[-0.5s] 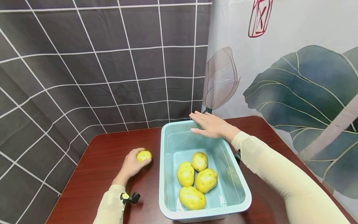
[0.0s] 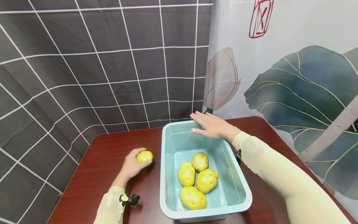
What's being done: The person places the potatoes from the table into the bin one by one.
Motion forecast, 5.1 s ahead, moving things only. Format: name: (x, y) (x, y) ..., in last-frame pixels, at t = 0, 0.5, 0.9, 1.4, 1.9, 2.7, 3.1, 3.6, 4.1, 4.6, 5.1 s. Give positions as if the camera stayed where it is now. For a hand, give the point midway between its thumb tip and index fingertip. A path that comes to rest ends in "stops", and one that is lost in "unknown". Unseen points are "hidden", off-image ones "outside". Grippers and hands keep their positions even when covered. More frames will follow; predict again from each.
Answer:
yellow potato: (145, 157) (145, 153) (144, 151) (144, 148) (151, 150) (174, 154) (183, 156) (190, 159) (203, 162) (210, 170) (208, 174)
left hand: (150, 156) (150, 152) (151, 149) (151, 147) (160, 150) (183, 156) (191, 158) (198, 161) (211, 165) (218, 174) (217, 178)

